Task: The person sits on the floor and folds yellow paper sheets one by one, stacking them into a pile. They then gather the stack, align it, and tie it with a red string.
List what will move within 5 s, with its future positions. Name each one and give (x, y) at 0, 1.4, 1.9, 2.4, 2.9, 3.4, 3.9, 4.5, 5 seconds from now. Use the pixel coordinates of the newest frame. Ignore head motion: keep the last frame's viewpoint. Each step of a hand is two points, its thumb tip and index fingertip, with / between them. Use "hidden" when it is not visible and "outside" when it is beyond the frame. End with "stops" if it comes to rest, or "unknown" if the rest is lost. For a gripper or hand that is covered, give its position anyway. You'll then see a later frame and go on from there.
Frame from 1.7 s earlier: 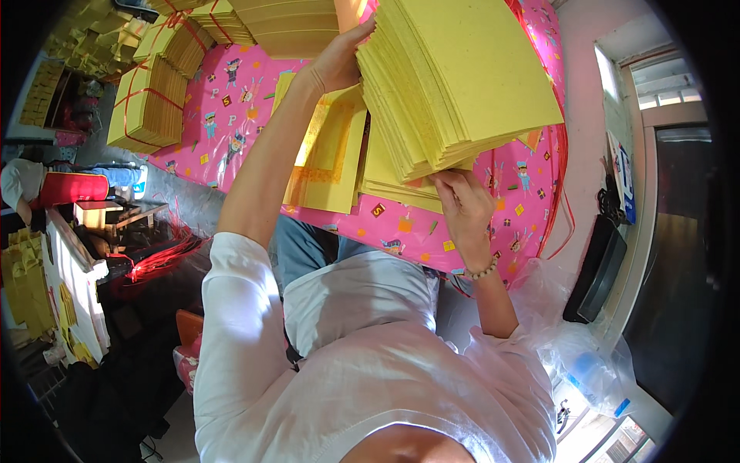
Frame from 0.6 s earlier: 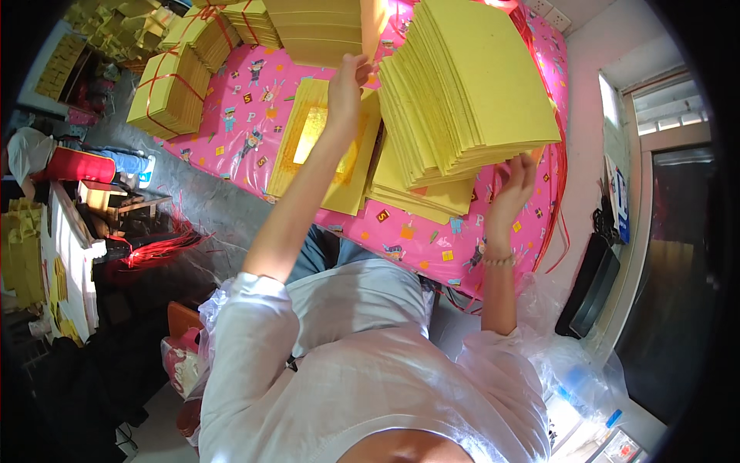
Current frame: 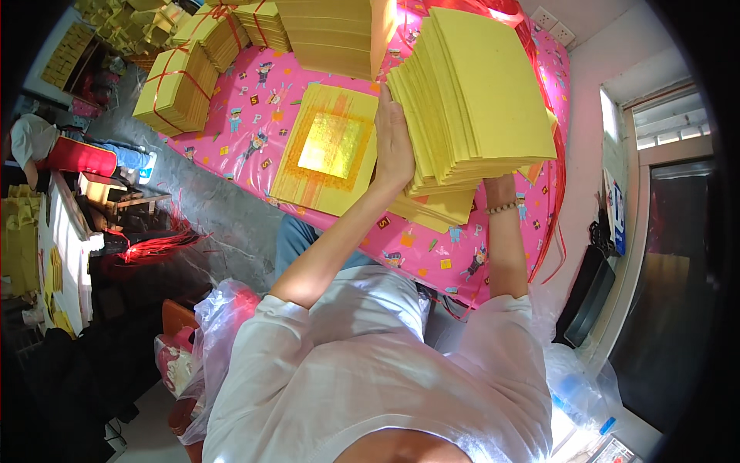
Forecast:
stack of folded yellow paper: (468, 104) (457, 99) (465, 95) (466, 93) (467, 94) (470, 97) (463, 101) (456, 103) (443, 99)
left hand: (405, 104)/(387, 77) (453, 181)/(400, 104) (465, 183)/(410, 105) (412, 145)/(382, 94) (385, 91)/(399, 87) (385, 75)/(395, 72) (371, 75)/(401, 73) (381, 72)/(400, 77) (368, 66)/(396, 72)
right hand: (505, 120)/(489, 107) (494, 123)/(480, 112) (502, 118)/(486, 106) (508, 114)/(490, 103) (500, 111)/(481, 100) (501, 113)/(481, 101) (504, 115)/(482, 103) (509, 105)/(483, 91) (518, 87)/(485, 68)

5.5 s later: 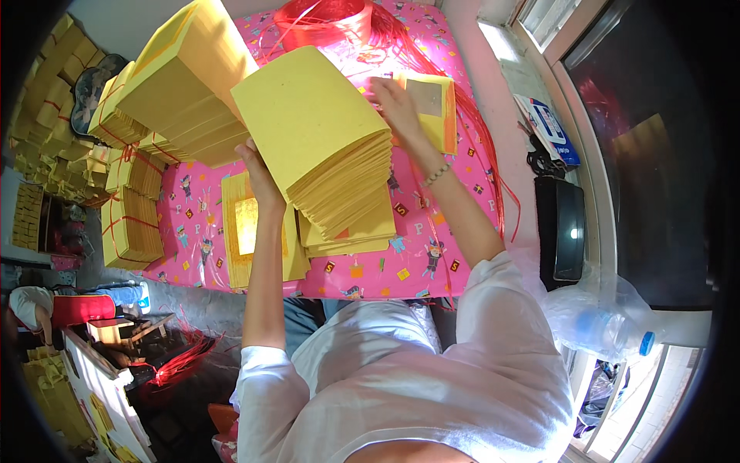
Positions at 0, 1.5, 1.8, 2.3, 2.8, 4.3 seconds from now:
stack of folded yellow paper: (317, 137) (320, 140) (320, 140) (320, 140) (320, 140) (336, 136)
red plastic string: hidden (258, 19) (310, 24) (284, 61) (307, 115) (323, 140)
left hand: (228, 145)/(266, 132) (138, 49)/(168, 23) (180, 55)/(213, 30) (210, 68)/(248, 48) (225, 165)/(249, 150) (295, 177)/(304, 170)
right hand: (373, 84)/(371, 80) (367, 31)/(352, 21) (411, 8)/(419, 1) (345, 20)/(321, 34) (376, 73)/(365, 88) (377, 118)/(367, 121)

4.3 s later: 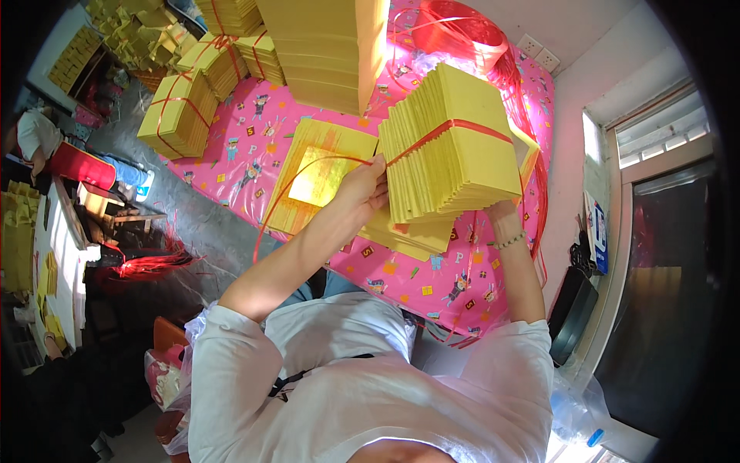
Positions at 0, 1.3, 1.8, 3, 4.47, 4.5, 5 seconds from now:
stack of folded yellow paper: (449, 145) (471, 178) stops
red plastic string: (425, 139) (426, 84) (469, 97) (457, 88) (418, 149) stops
left hand: (383, 155)/(392, 154) (419, 113)/(428, 120) (447, 109)/(444, 99) (454, 99)/(459, 113) (399, 158)/(402, 156) (398, 157)/(402, 155) (397, 131)/(399, 134)
right hand: (482, 149)/(469, 146) (478, 87)/(466, 81) (457, 102)/(463, 99) (477, 95)/(465, 91) (494, 120)/(490, 126) (498, 121)/(494, 127) (493, 226)/(482, 229)

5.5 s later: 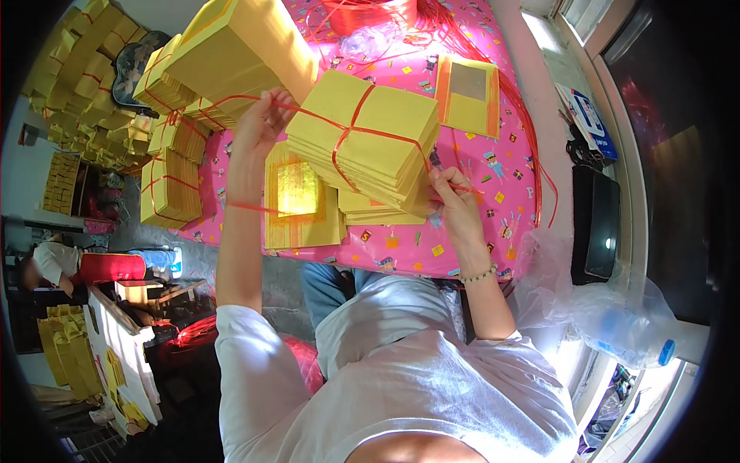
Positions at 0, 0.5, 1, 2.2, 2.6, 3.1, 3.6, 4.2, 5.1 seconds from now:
stack of folded yellow paper: (364, 137) (363, 136) (344, 116) (345, 155) (333, 128) (334, 111) (362, 136) (353, 146) (353, 146)
red plastic string: (350, 127) (351, 130) (321, 117) (364, 82) (298, 52) (265, 42) (310, 99) (315, 96) (361, 82)
left hand: (266, 90)/(281, 90) (312, 113)/(317, 114) (280, 106)/(298, 105) (341, 95)/(358, 90) (294, 72)/(315, 63) (266, 50)/(299, 48) (310, 121)/(320, 122) (360, 100)/(366, 96) (351, 75)/(359, 72)
right hand: (436, 171)/(435, 183) (425, 169)/(426, 177) (418, 117)/(422, 112) (408, 135)/(407, 128) (379, 71)/(375, 64) (368, 21)/(368, 11) (370, 88)/(360, 79) (338, 88)/(329, 81) (374, 91)/(386, 87)

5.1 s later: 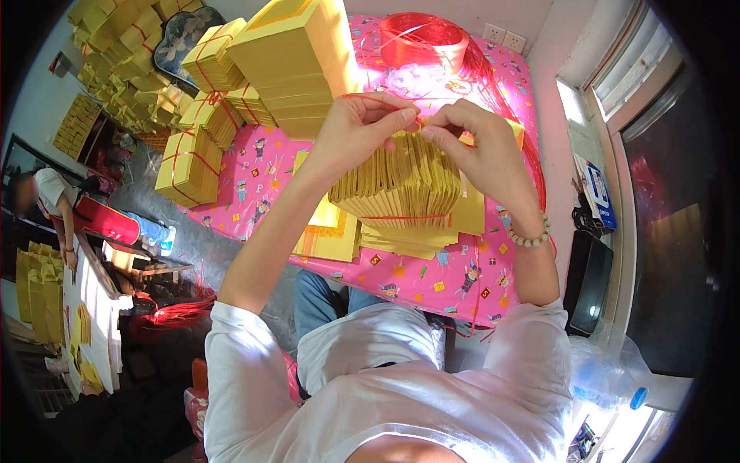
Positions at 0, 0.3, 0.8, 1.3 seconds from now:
red plastic string: (417, 120) (398, 128) (389, 149) (387, 155)
left hand: (411, 111)/(415, 110) (385, 129)/(386, 134) (386, 150)/(391, 147) (377, 152)/(388, 138)
right hand: (429, 132)/(437, 130) (436, 112)/(445, 116) (391, 203)/(393, 193) (400, 141)/(387, 143)

